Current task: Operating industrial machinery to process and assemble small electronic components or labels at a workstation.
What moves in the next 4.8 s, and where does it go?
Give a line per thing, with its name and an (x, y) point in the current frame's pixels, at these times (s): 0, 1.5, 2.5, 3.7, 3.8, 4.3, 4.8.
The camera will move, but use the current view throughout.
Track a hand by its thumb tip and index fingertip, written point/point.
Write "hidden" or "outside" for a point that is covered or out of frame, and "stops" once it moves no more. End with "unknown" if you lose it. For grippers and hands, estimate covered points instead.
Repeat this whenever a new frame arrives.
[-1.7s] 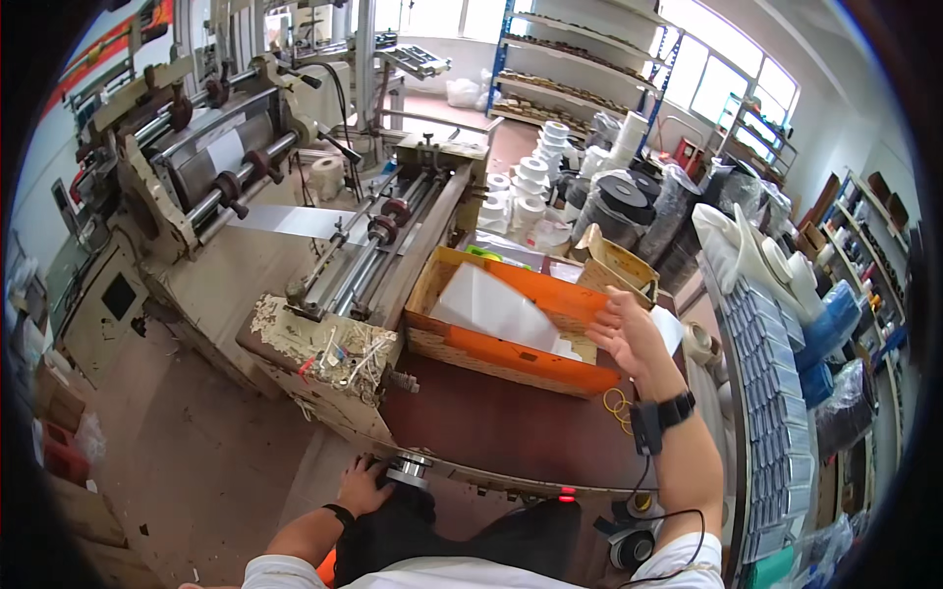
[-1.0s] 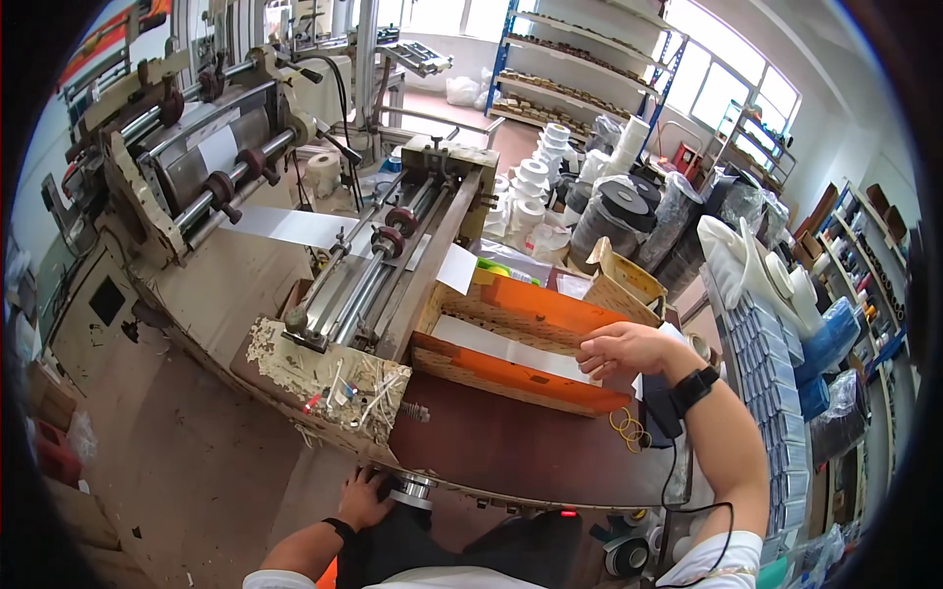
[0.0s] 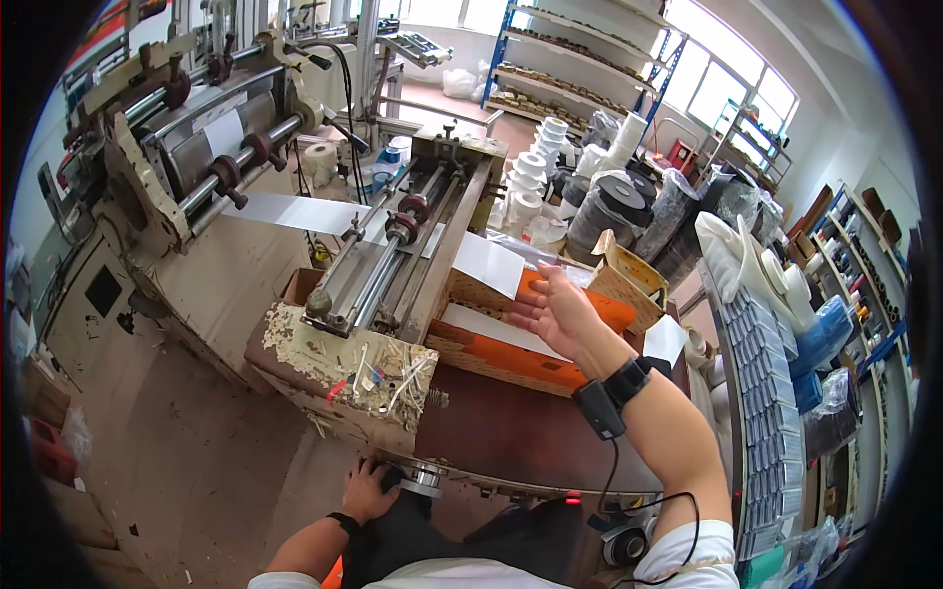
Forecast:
glossy white rectangular label sheet: (488, 264) (519, 281) (682, 565) (625, 465) (624, 465) (629, 462) (633, 463)
left hand: (399, 490)/(389, 465) (401, 485)/(391, 463) (509, 522)/(525, 496) (533, 450)/(542, 473) (531, 451)/(539, 474) (531, 454)/(541, 476) (524, 451)/(533, 473)
right hand: (539, 266)/(524, 284) (593, 271)/(574, 274) (720, 478)/(733, 440) (648, 445)/(644, 435) (647, 446)/(643, 436) (653, 447)/(649, 437) (663, 446)/(650, 439)

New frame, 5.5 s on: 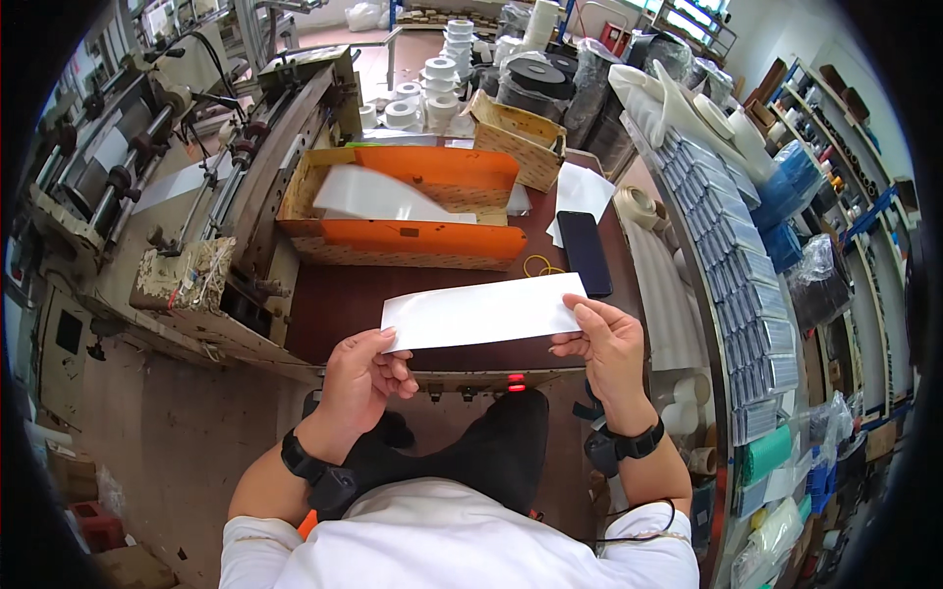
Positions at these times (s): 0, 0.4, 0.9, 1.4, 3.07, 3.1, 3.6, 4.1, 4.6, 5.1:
glossy white rectangular label sheet: (483, 312) (484, 311) (483, 312) (483, 315) (451, 116) (446, 115) (431, 130) (392, 218) stops
left hand: (386, 330)/(399, 354) (384, 328)/(397, 351) (381, 328)/(394, 350) (381, 332)/(394, 352) (358, 447)/(347, 427) (357, 447)/(346, 427) (358, 448)/(345, 427) (357, 447)/(344, 427) (359, 444)/(348, 422) (361, 440)/(350, 414)
right hand: (583, 306)/(565, 296) (583, 306)/(564, 297) (580, 309)/(562, 297) (576, 311)/(557, 299) (552, 143)/(550, 135) (548, 141)/(546, 133) (527, 151)/(522, 144) (499, 203)/(501, 227) (530, 185)/(517, 205) (373, 305)/(366, 311)

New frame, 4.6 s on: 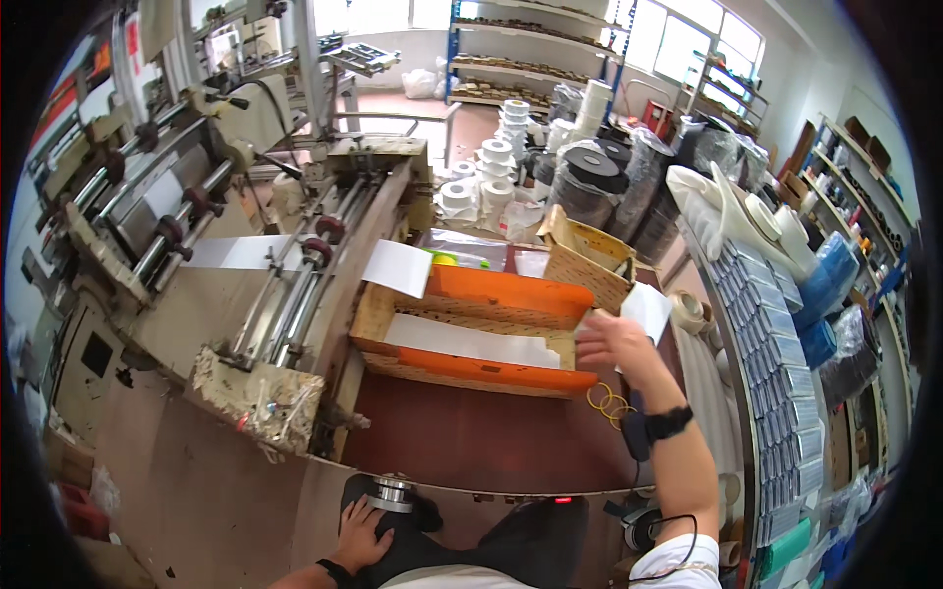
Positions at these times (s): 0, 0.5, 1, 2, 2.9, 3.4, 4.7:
right hand: (598, 312)/(581, 328) (443, 433)/(432, 434) (414, 443)/(404, 441) stops

